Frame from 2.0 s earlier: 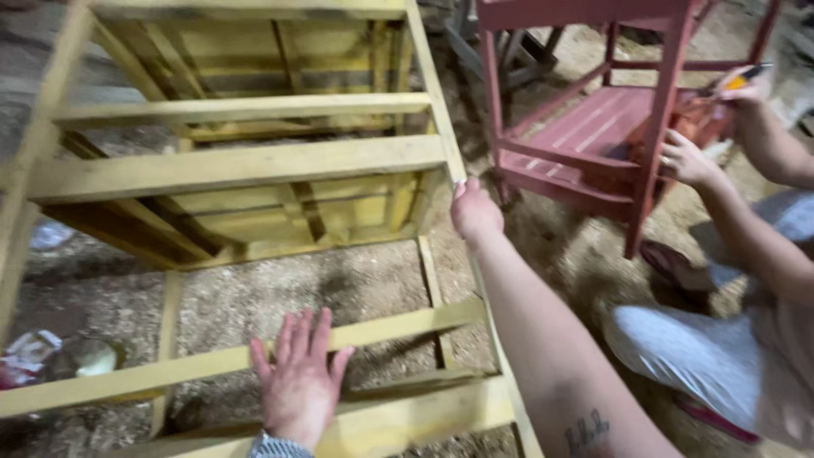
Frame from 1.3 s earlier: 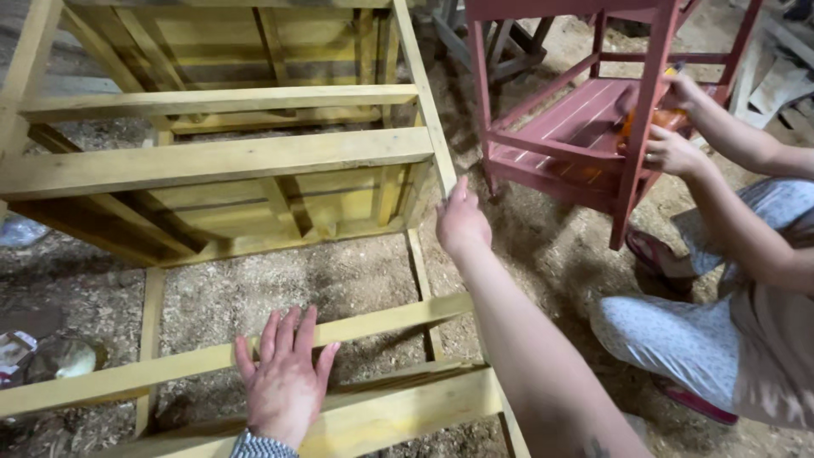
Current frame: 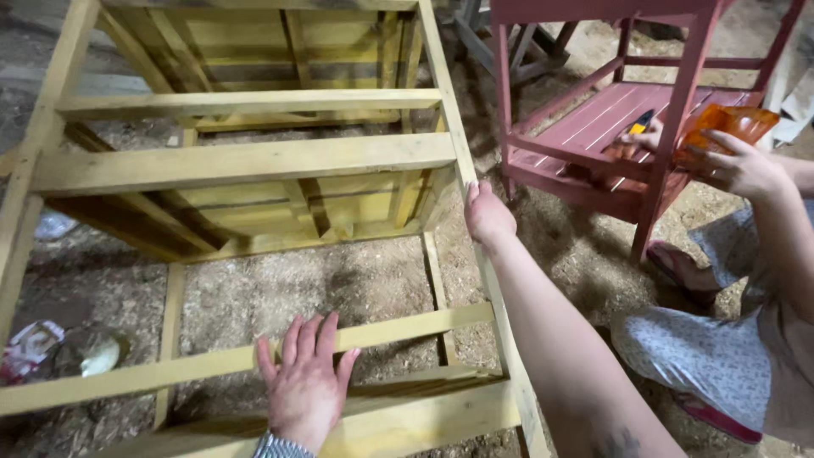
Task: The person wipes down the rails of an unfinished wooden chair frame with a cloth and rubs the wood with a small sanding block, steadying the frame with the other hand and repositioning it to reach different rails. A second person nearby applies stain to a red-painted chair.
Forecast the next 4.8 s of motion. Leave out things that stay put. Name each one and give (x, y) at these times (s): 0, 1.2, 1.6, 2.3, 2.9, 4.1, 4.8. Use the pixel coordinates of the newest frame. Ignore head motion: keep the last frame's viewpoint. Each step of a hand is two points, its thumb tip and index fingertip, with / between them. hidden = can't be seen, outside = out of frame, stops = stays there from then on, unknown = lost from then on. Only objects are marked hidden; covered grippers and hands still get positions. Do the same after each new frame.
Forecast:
white and reddish sandpaper sheet: hidden hidden hidden hidden hidden (503, 358) (512, 386)
left hand: (356, 352)/(329, 310) (354, 340)/(328, 308) (349, 332)/(327, 298) (349, 322)/(326, 291) (343, 318)/(320, 286) (347, 361)/(328, 315) (359, 359)/(325, 317)
right hand: (473, 180)/(479, 190) (481, 206)/(484, 213) (491, 270)/(497, 265) (502, 309)/(507, 305) (500, 318)/(507, 315) (504, 370)/(525, 341) (507, 399)/(533, 359)

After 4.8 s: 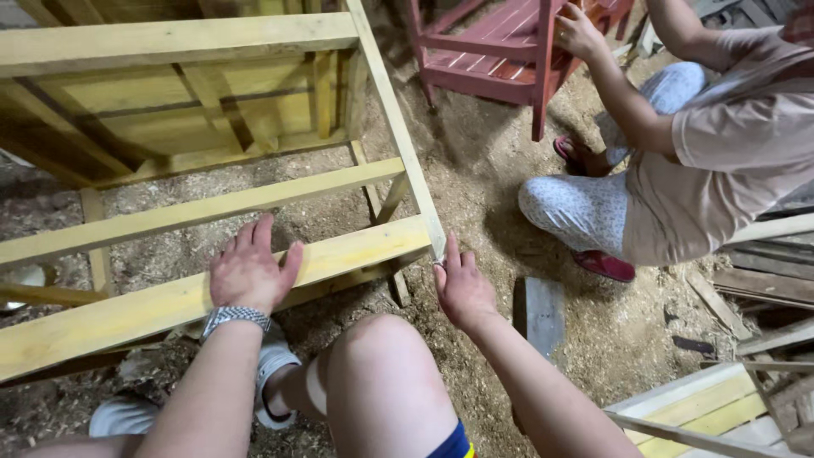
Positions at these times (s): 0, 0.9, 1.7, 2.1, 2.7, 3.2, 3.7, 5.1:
left hand: (298, 245)/(261, 216) (291, 244)/(258, 223) (292, 249)/(265, 251) (291, 250)/(264, 255) (290, 251)/(268, 254) (291, 247)/(264, 262) (294, 252)/(274, 261) (320, 250)/(307, 249)
right hand: (436, 264)/(456, 231) (440, 250)/(453, 229) (423, 200)/(437, 184) (436, 240)/(444, 221) (441, 253)/(448, 236) (430, 220)/(442, 200) (414, 187)/(422, 161) (446, 228)/(449, 228)

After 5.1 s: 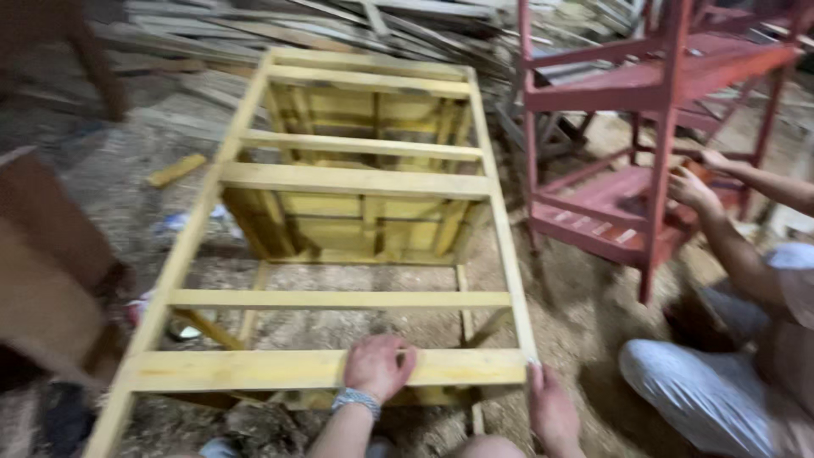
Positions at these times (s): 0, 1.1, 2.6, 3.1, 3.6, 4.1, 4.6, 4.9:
white and reddish sandpaper sheet: hidden hidden (404, 380) (452, 324) (523, 302) (511, 259) (501, 221) (508, 234)
left hand: (414, 353)/(402, 349) (346, 395)/(349, 338) (336, 388)/(351, 343) (362, 416)/(347, 379) (419, 282)/(406, 271) (420, 228)/(406, 192) (413, 248)/(397, 193) (417, 246)/(400, 192)
right hand: (534, 368)/(537, 370) (540, 344)/(550, 345) (379, 342)/(390, 347) (452, 279)/(452, 293) (529, 262)/(537, 269) (517, 226)/(523, 235) (507, 188)/(511, 200) (513, 195)/(516, 203)

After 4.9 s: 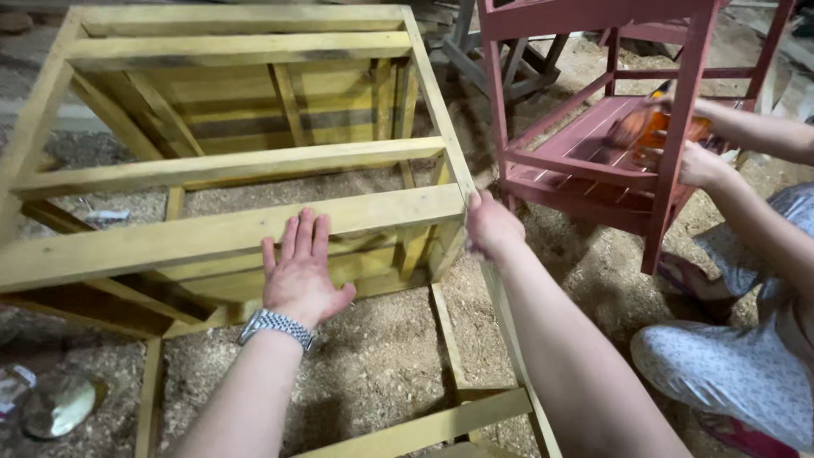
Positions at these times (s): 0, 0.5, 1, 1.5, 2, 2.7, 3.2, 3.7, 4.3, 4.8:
white and reddish sandpaper sheet: (471, 239) (471, 226) (457, 226) (452, 227) (446, 232) (414, 211) (413, 214) (401, 221) (387, 222) (384, 217)
left hand: (351, 287)/(318, 212) (353, 290)/(321, 212) (334, 282)/(320, 213) (336, 290)/(323, 212) (342, 290)/(324, 213) (337, 293)/(326, 214) (292, 281)/(278, 205) (294, 286)/(280, 207) (295, 287)/(281, 205) (302, 287)/(285, 206)
right hand: (473, 190)/(478, 195) (472, 185)/(481, 191) (452, 180)/(466, 154) (441, 179)/(448, 154) (430, 186)/(444, 175) (405, 173)/(419, 182) (397, 172)/(409, 175) (381, 175)/(390, 170) (358, 175)/(366, 168) (342, 172)/(353, 167)

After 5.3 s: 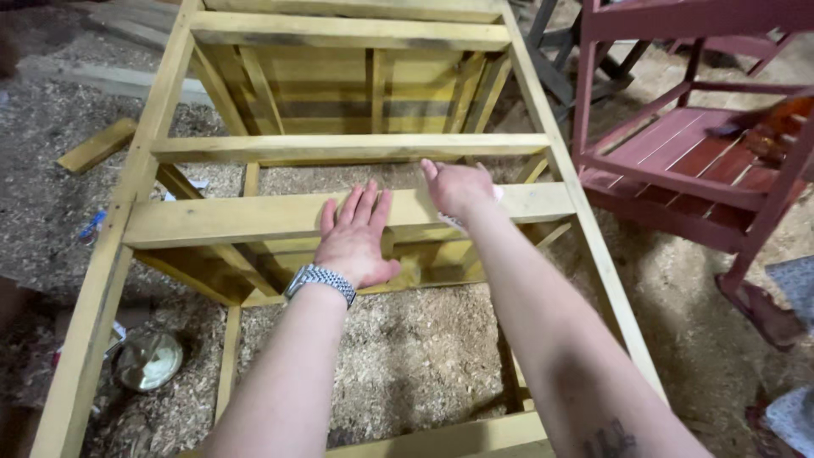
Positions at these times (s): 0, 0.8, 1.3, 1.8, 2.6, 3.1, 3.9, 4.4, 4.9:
white and reddish sandpaper sheet: (458, 210) (475, 212) (476, 207) (493, 207) (287, 206) (308, 206) (323, 207) (347, 209) (284, 226)
left hand: (395, 270)/(384, 190) (399, 269)/(384, 191) (389, 267)/(379, 190) (396, 260)/(378, 192) (305, 231)/(305, 188) (324, 236)/(321, 187) (369, 217)/(355, 187) (389, 217)/(371, 187) (295, 228)/(309, 192)
right hand: (423, 162)/(431, 174) (480, 186)/(478, 180) (481, 175)/(488, 159) (532, 187)/(518, 197) (417, 205)/(432, 178) (419, 208)/(437, 178) stops

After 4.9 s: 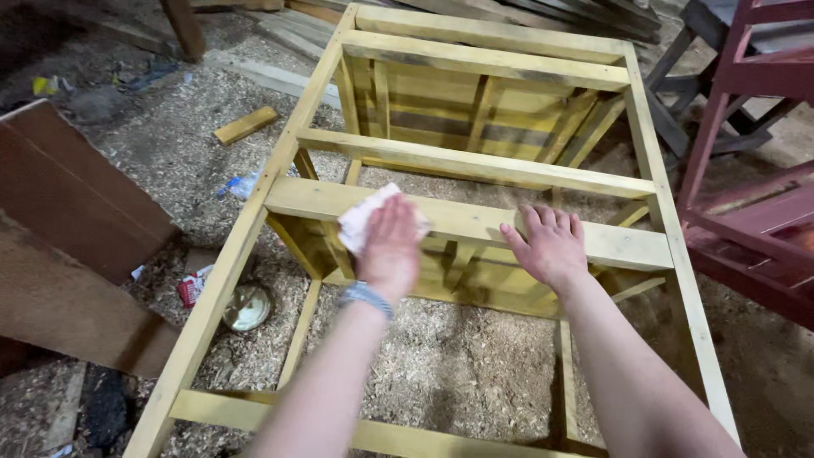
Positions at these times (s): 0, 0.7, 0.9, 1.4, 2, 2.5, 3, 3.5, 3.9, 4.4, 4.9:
white and reddish sandpaper sheet: (376, 219) (371, 221) (414, 222) (296, 218) (307, 209) (282, 196) (277, 186) (263, 186) (384, 210) (434, 229) (523, 244)
left hand: (385, 223)/(404, 194) (400, 230)/(395, 197) (429, 239)/(439, 202) (338, 214)/(330, 195) (350, 206)/(343, 182) (329, 197)/(329, 182) (308, 197)/(315, 175) (291, 195)/(306, 175) (383, 206)/(398, 188) (430, 223)/(435, 212) (415, 255)/(410, 188)
right hand: (506, 227)/(528, 202) (508, 226)/(532, 201) (513, 226)/(535, 201) (514, 226)/(534, 204) (470, 217)/(497, 197) (453, 219)/(481, 194) (448, 226)/(481, 195) (452, 226)/(483, 194) (458, 213)/(477, 189) (454, 228)/(441, 213) (533, 282)/(520, 225)

